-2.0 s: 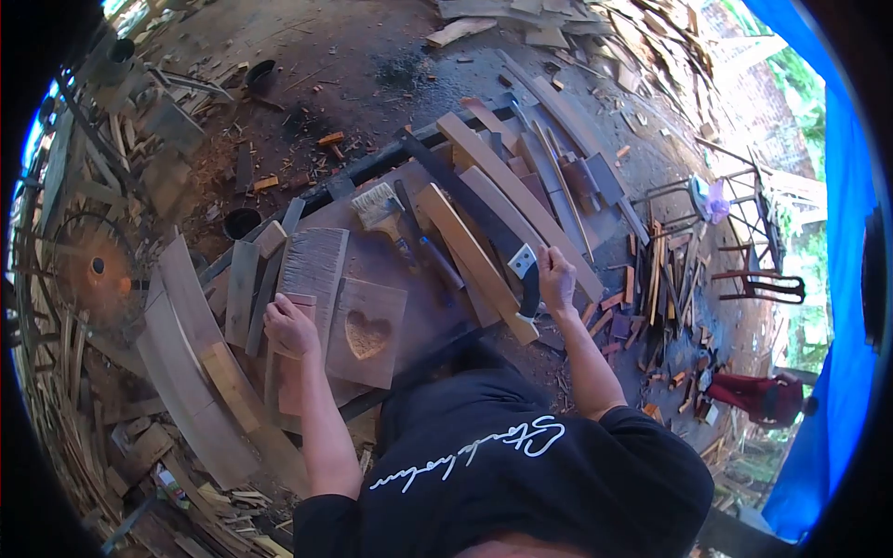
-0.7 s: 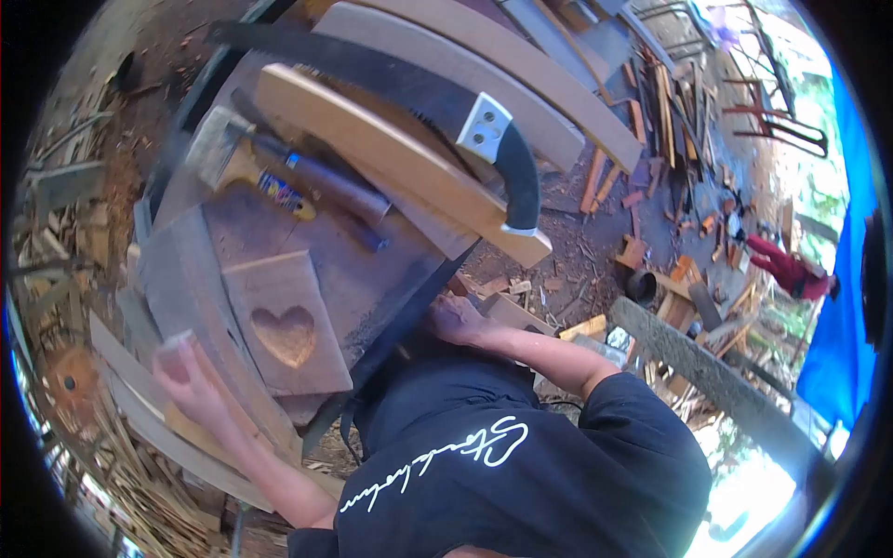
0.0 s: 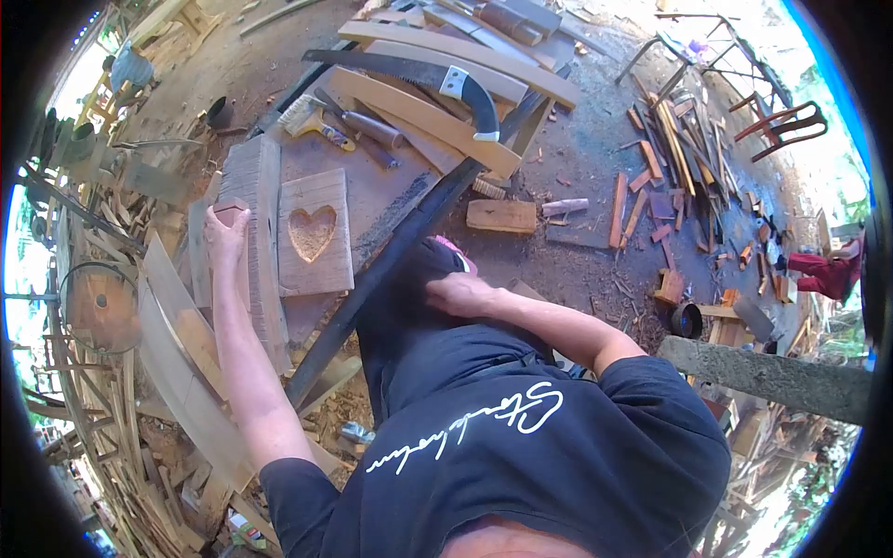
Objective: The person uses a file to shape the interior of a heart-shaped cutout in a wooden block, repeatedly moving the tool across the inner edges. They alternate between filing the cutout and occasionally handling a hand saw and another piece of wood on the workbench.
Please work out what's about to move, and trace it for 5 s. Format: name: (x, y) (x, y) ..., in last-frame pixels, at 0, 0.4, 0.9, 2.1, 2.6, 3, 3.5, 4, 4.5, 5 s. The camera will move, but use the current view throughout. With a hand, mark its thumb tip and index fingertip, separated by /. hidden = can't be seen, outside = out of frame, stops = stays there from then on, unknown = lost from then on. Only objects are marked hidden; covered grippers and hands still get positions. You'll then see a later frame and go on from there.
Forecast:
hand saw with black handle: (419, 73) (419, 73) (409, 70) (285, 194) (295, 234) (295, 235) (289, 227) (277, 231) (291, 228) (293, 230)
reddish rectangular wood block: (232, 258) (225, 270) (225, 277) (222, 285) (220, 289) (219, 286) (218, 289) (221, 287) stops
left hand: (245, 212)/(211, 206) (250, 213)/(214, 211) (250, 211)/(215, 216) (207, 224)/(217, 235) (207, 223)/(212, 233) (207, 232)/(216, 235) (226, 225)/(211, 223) (244, 249)/(213, 232) (240, 236)/(208, 230) (242, 238)/(208, 224)
right hand: (431, 304)/(438, 297) (496, 184)/(505, 187) (466, 108)/(494, 111) (357, 242)/(361, 231) (354, 271)/(353, 253) (360, 270)/(356, 250) (354, 263)/(355, 246) (355, 271)/(354, 253) (345, 257)/(347, 239) (335, 254)/(336, 234)

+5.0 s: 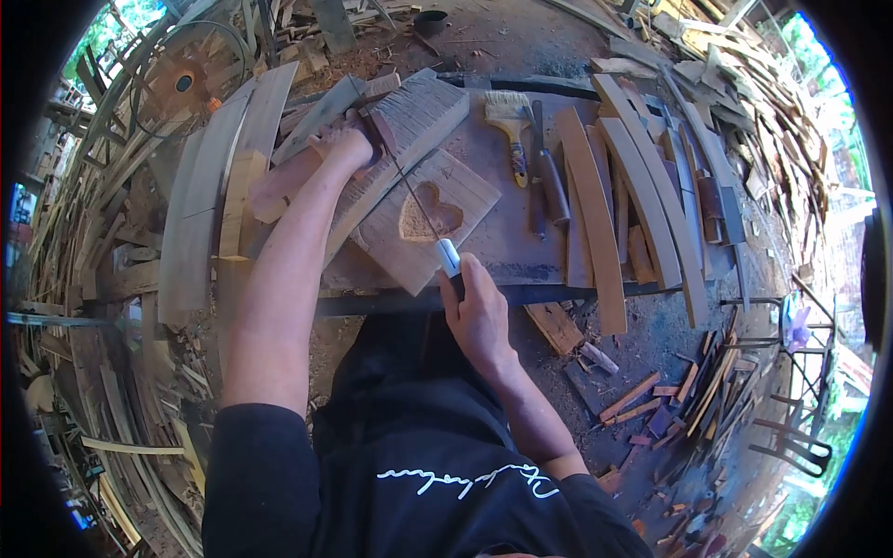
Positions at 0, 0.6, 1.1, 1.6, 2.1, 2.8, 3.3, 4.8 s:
hand saw with black handle: (420, 206) (400, 172) (397, 145) (444, 190) (427, 177) (388, 148) (398, 161) (381, 127)
reddish rectangular wood block: (313, 167) (313, 170) (311, 171) (318, 167) (313, 175) (309, 176) (315, 187) (311, 183)
left hand: (367, 154)/(350, 111) (371, 150)/(351, 108) (372, 150)/(350, 115) (362, 165)/(345, 120) (379, 166)/(352, 122) (346, 118)/(342, 131) (337, 128)/(333, 141) (344, 114)/(341, 123)
right hand: (441, 277)/(460, 263) (417, 237)/(435, 224) (413, 204)/(434, 190) (461, 274)/(481, 256) (451, 268)/(470, 252) (432, 219)/(443, 191) (440, 215)/(453, 198) (417, 180)/(438, 171)

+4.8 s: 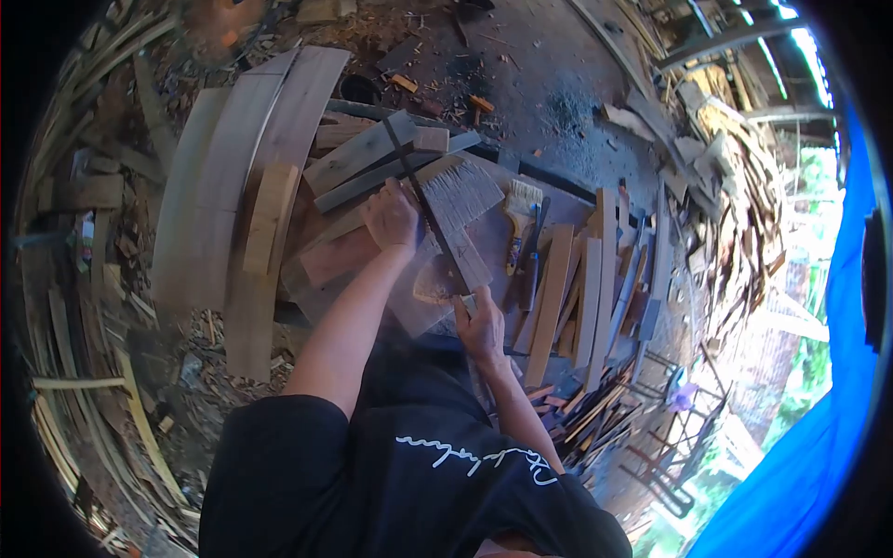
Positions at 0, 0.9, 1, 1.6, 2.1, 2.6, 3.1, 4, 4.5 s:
hand saw with black handle: (438, 234) (476, 274) (469, 266) (447, 233) (463, 253) (466, 250) (477, 269) (462, 255) (460, 253)
reddish rectangular wood block: (359, 246) (366, 253) (368, 255) (370, 253) (371, 255) (374, 248) (378, 260) (371, 263) (363, 256)
left hand: (402, 188)/(396, 193) (394, 191)/(389, 200) (396, 191)/(391, 199) (398, 191)/(392, 201) (397, 190)/(393, 200) (400, 187)/(395, 197) (398, 198)/(394, 207) (387, 202)/(386, 216) (378, 206)/(377, 216)
right hand: (457, 300)/(473, 298) (501, 320)/(511, 311) (492, 309)/(501, 296) (471, 283)/(480, 267) (488, 297)/(500, 287) (494, 304)/(504, 290) (502, 313)/(514, 304) (499, 309)/(508, 305) (494, 304)/(501, 297)

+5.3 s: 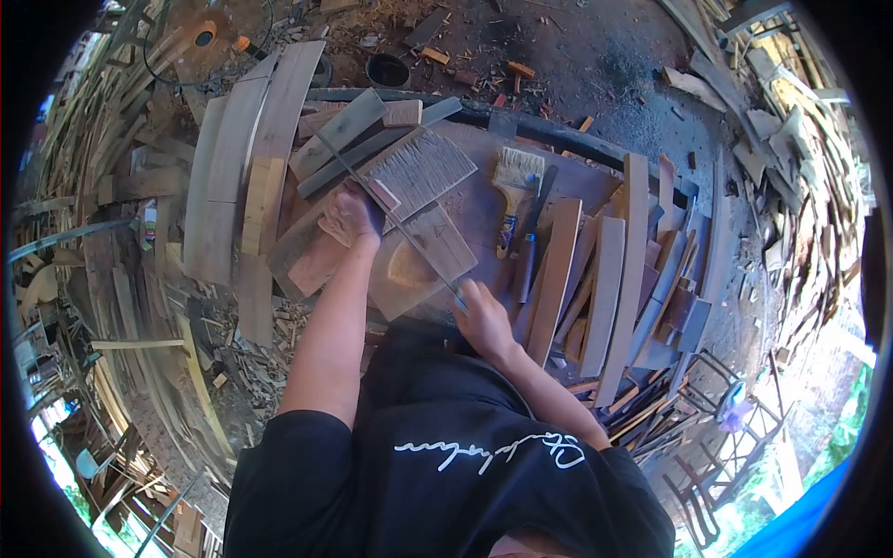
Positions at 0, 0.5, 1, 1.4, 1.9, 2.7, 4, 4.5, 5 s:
hand saw with black handle: (405, 233) (400, 226) (414, 240) (412, 237) (405, 228) (439, 266) (421, 243) (406, 219) (398, 215)
left hand: (349, 191)/(355, 196) (349, 175)/(349, 187) (348, 176)/(352, 187) (350, 174)/(350, 187) (354, 174)/(353, 187) (353, 172)/(353, 188) (356, 169)/(356, 184) stops
right hand: (451, 300)/(463, 291) (451, 297)/(460, 286) (461, 306)/(470, 294) (458, 305)/(467, 292) (454, 297)/(462, 283) (489, 337)/(501, 324) (470, 318)/(477, 305) (446, 291)/(452, 274) (439, 293)/(449, 280)

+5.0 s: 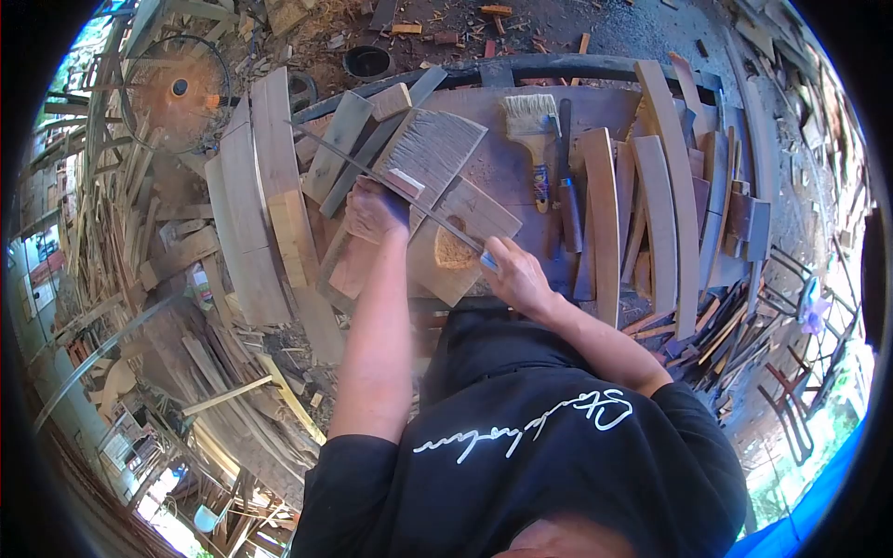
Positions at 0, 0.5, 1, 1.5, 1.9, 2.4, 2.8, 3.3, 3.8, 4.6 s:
hand saw with black handle: (420, 208) (416, 203) (405, 198) (402, 193) (422, 206) (415, 203) (425, 209) (368, 207) (389, 221) (425, 233)
reddish rectangular wood block: (371, 233) (374, 229) (372, 229) (374, 227) (373, 228) (372, 235) (366, 240) (357, 262) stops
left hand: (362, 174)/(371, 188) (359, 177)/(367, 187) (366, 171)/(369, 179) (362, 172)/(369, 181) (365, 171)/(372, 180) (368, 178)/(367, 184) (413, 205)/(367, 187) (360, 210)/(363, 213) (341, 195)/(361, 202) (342, 194)/(362, 204)
right hand: (488, 271)/(493, 256) (491, 262)/(489, 246) (477, 260)/(480, 242) (475, 256)/(473, 235) (488, 271)/(491, 252) (473, 249)/(476, 227) (459, 246)/(469, 231) (426, 253)/(433, 238) (434, 263)/(445, 251) (483, 288)/(487, 271)

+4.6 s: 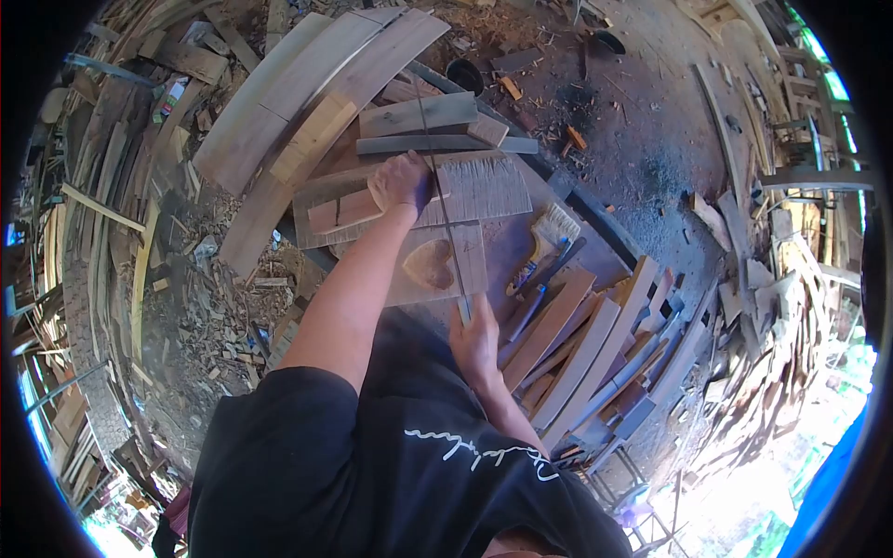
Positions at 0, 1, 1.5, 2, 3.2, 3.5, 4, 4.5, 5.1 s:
hand saw with black handle: (449, 237) (460, 253) (461, 254) (465, 245) (462, 217) (463, 234) (464, 208) stops
reddish rectangular wood block: (368, 204) (378, 201) (384, 198) (389, 197) (388, 203) (393, 202) (392, 197) (398, 195) (404, 206)
left hand: (414, 152)/(410, 173) (413, 149)/(405, 168) (417, 148)/(406, 169) (425, 150)/(409, 165) (434, 166)/(410, 173) (434, 163)/(414, 172) (436, 158)/(419, 162) (445, 158)/(424, 167) (435, 202)/(415, 179)
right hand: (454, 311)/(468, 302) (483, 334)/(495, 324) (482, 337)/(496, 325) (479, 329)/(493, 314) (472, 290)/(478, 273) (478, 316)/(487, 301) (480, 292)/(486, 278) (478, 281)/(490, 269) (473, 290)/(487, 279)

